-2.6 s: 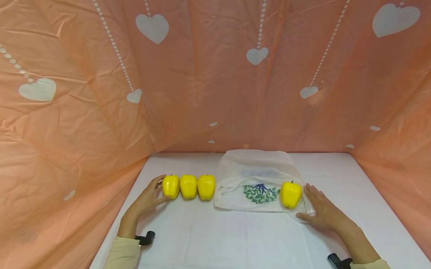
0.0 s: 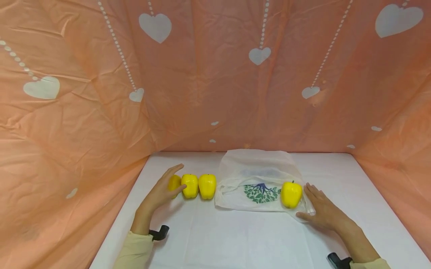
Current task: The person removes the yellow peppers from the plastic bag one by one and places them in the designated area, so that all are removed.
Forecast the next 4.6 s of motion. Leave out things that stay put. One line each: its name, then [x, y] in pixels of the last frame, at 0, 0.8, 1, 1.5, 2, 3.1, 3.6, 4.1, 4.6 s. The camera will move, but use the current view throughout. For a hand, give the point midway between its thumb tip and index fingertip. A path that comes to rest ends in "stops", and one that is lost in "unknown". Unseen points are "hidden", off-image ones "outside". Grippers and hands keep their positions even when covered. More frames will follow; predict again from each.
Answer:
left hand: [182, 177] [206, 177] [213, 178] [229, 183] [241, 187] [268, 191] [276, 193] [283, 194] [286, 194]

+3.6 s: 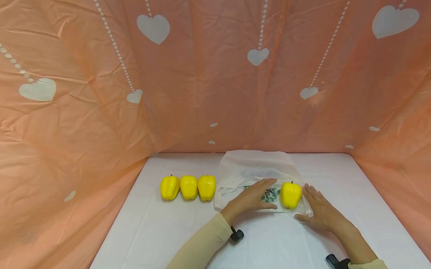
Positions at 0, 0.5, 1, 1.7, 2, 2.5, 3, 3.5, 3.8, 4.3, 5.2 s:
yellow pepper: [291, 195] [291, 195] [291, 195] [289, 195] [284, 194] [277, 191] [266, 188] [251, 184] [241, 179] [224, 175] [193, 168]
left hand: [275, 194] [283, 194] [285, 194] [283, 195] [279, 194] [272, 191] [261, 189] [245, 184] [234, 180] [217, 177] [186, 171]

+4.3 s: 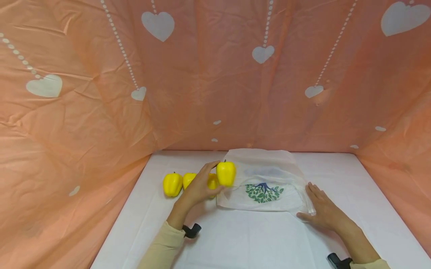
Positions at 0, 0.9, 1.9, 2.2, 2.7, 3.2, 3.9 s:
yellow pepper: [226, 173] [196, 166] [168, 168] [160, 169] [154, 173] [153, 178] hidden
left hand: [220, 175] [189, 168] [161, 169] [152, 171] [145, 175] [146, 180] unknown

